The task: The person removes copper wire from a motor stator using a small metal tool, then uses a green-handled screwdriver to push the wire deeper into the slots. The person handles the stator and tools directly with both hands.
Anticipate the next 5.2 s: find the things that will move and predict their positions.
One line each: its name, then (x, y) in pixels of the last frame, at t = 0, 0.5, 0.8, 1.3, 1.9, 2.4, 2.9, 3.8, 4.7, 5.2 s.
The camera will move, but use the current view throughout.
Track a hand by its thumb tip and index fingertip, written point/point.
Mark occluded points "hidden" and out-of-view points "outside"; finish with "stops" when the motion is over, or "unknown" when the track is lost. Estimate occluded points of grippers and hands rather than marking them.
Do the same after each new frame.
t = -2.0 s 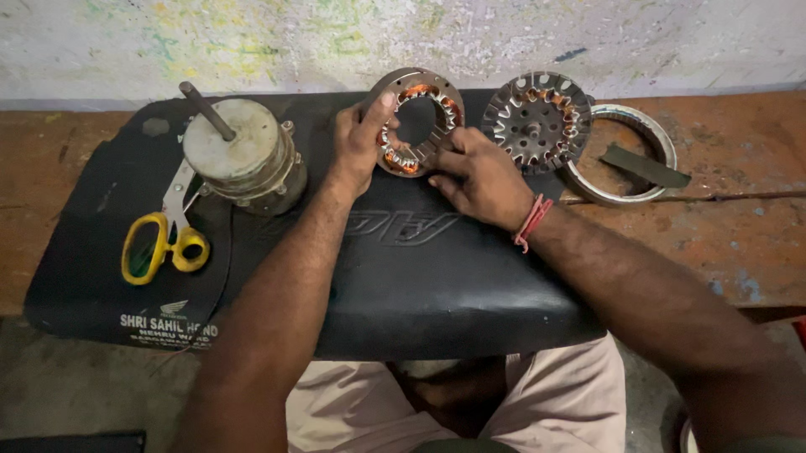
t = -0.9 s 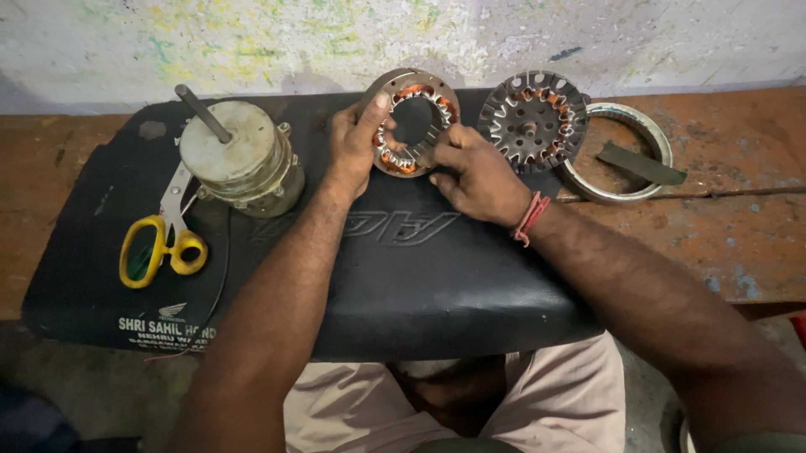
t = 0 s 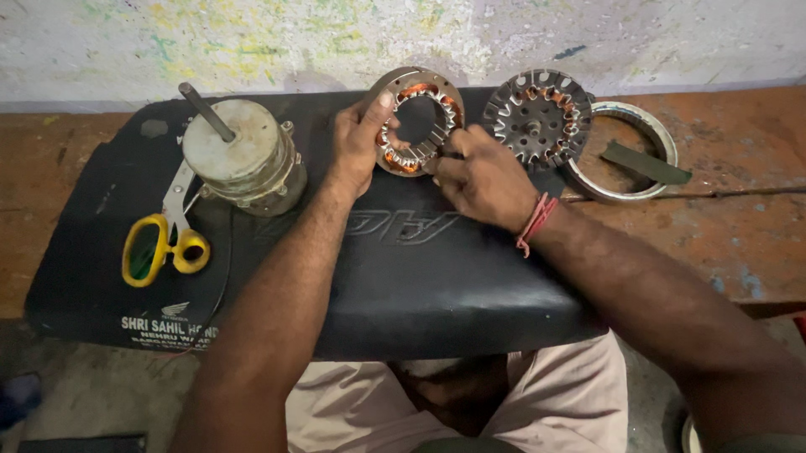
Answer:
left hand: (386, 97)/(396, 117) (386, 99)/(398, 115) (386, 97)/(396, 121) (388, 97)/(397, 116) (388, 101)/(397, 121) (381, 99)/(393, 115) (387, 100)/(399, 115) (386, 102)/(399, 113) (417, 150)/(418, 133) (414, 149)/(412, 134)
right hand: (444, 181)/(435, 174) (441, 190)/(429, 163) (436, 194)/(430, 169) (435, 184)/(453, 173) (433, 195)/(431, 173) (439, 167)/(447, 151) (424, 180)/(438, 166) (429, 196)/(424, 177) (435, 181)/(438, 168) (432, 181)/(432, 168)

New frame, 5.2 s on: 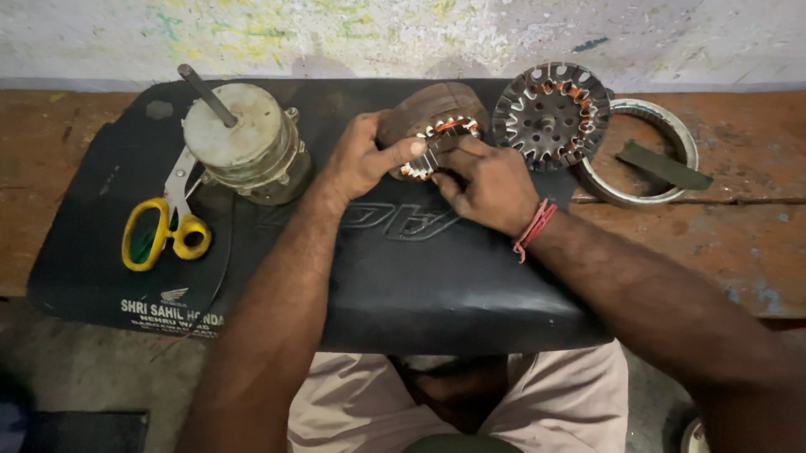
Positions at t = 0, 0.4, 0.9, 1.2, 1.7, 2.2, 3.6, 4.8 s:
left hand: (421, 147)/(421, 130) (418, 133)/(418, 126) (408, 116)/(406, 141) (411, 118)/(407, 140) (411, 114)/(408, 136) (431, 140)/(429, 125) (439, 135)/(426, 130) (427, 134)/(428, 134)
right hand: (439, 179)/(440, 166) (436, 182)/(440, 168) (435, 175)/(438, 160) (432, 174)/(436, 161) (434, 155)/(434, 145) (435, 167)/(436, 161) (459, 169)/(456, 156) (451, 155)/(453, 150)

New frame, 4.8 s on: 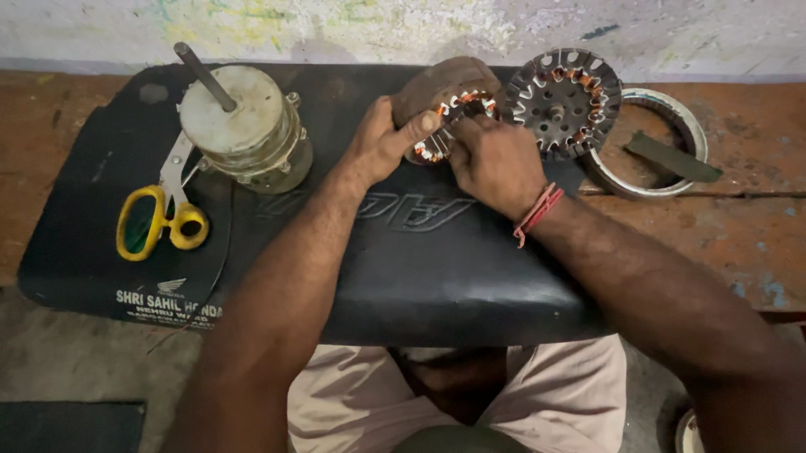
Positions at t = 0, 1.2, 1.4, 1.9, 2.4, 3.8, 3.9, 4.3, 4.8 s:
left hand: (436, 121)/(435, 121) (408, 73)/(426, 83) (407, 65)/(411, 96) (398, 61)/(419, 88) (407, 65)/(418, 94) (418, 77)/(428, 95) (416, 81)/(430, 92) (420, 81)/(430, 91) (418, 83)/(440, 81)
right hand: (459, 143)/(461, 138) (440, 170)/(446, 157) (445, 161)/(449, 154) (448, 160)/(451, 151) (444, 162)/(446, 153) (458, 135)/(457, 138) (458, 134)/(461, 137) (444, 140)/(453, 141) (473, 143)/(478, 133)

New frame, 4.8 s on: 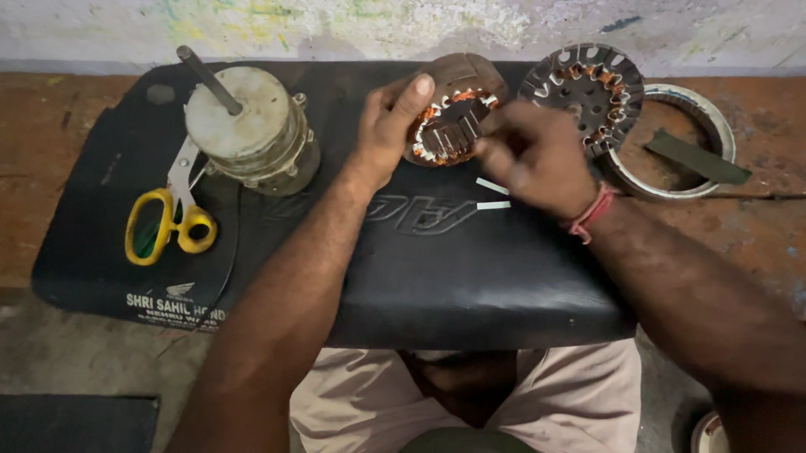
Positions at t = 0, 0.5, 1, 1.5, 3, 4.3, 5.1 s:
copper wire coil: hidden hidden hidden (471, 125) (449, 131) (457, 126) (473, 123)
left hand: (421, 84)/(444, 81) (424, 90)/(447, 84) (423, 90)/(440, 94) (411, 73)/(435, 90) (412, 69)/(428, 99) (421, 80)/(438, 99) (417, 76)/(434, 97)
right hand: (478, 146)/(483, 136) (456, 167)/(454, 136) (447, 171)/(452, 159) (473, 142)/(486, 159) (448, 152)/(453, 149) (461, 138)/(461, 134) (476, 133)/(492, 126)

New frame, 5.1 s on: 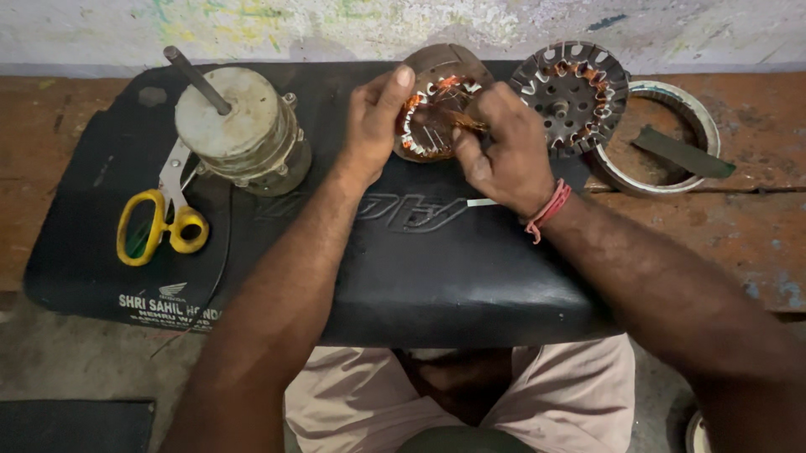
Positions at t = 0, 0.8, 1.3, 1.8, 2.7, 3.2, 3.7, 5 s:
ring-shaped motor stator with copper windings: (442, 103) (443, 105) (443, 104) (446, 104) (448, 109) (448, 108) (441, 105) (458, 123)
copper wire coil: (461, 120) (474, 115) (455, 122) (451, 118) hidden hidden (484, 99) (528, 178)
left hand: (404, 74)/(423, 95) (405, 79)/(424, 92) (404, 75)/(421, 96) (406, 74)/(418, 101) (411, 85)/(429, 87) (414, 87)/(429, 84) (406, 78)/(417, 89) (537, 215)/(508, 107)
right hand: (464, 130)/(479, 123) (478, 121)/(457, 113) (446, 175)/(450, 147) (447, 154)/(452, 145) (451, 136)/(454, 128) (442, 138)/(443, 131) (490, 112)/(499, 116) (533, 134)/(517, 148)

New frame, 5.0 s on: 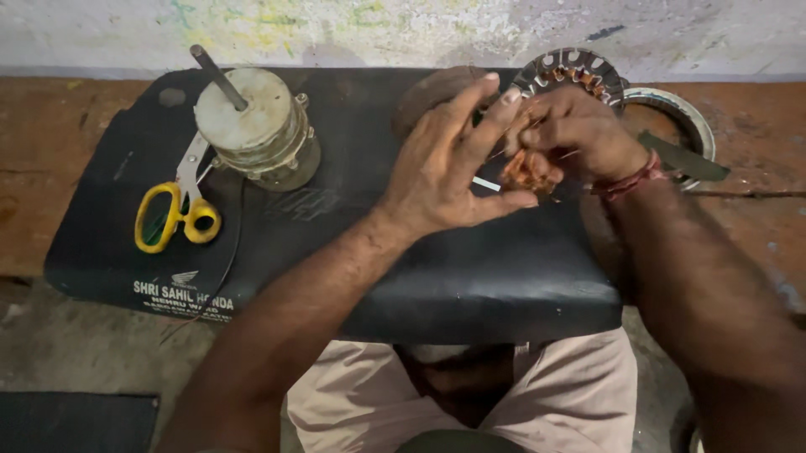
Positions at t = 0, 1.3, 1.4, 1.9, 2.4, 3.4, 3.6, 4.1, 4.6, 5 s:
copper wire coil: (529, 174) (500, 149) (506, 155) (511, 154) (516, 157) (498, 166) (490, 165) (481, 169) (480, 182) (481, 174)
left hand: (537, 207)/(509, 101) (498, 161)/(486, 149) (505, 167)/(495, 152) (498, 159)/(503, 143) (507, 180)/(500, 177) (490, 155)/(491, 149) (479, 156)/(474, 147) (470, 162)/(464, 153) (471, 160)/(467, 133) (464, 158)/(462, 156)
right hand: (534, 131)/(519, 145) (516, 138)/(504, 126) (514, 157)/(504, 147) (535, 155)/(518, 151) (546, 144)/(531, 157) (504, 177)/(505, 159) (486, 169)/(489, 142) (478, 155)/(477, 143) (484, 169)/(490, 162) (487, 176)/(501, 149)

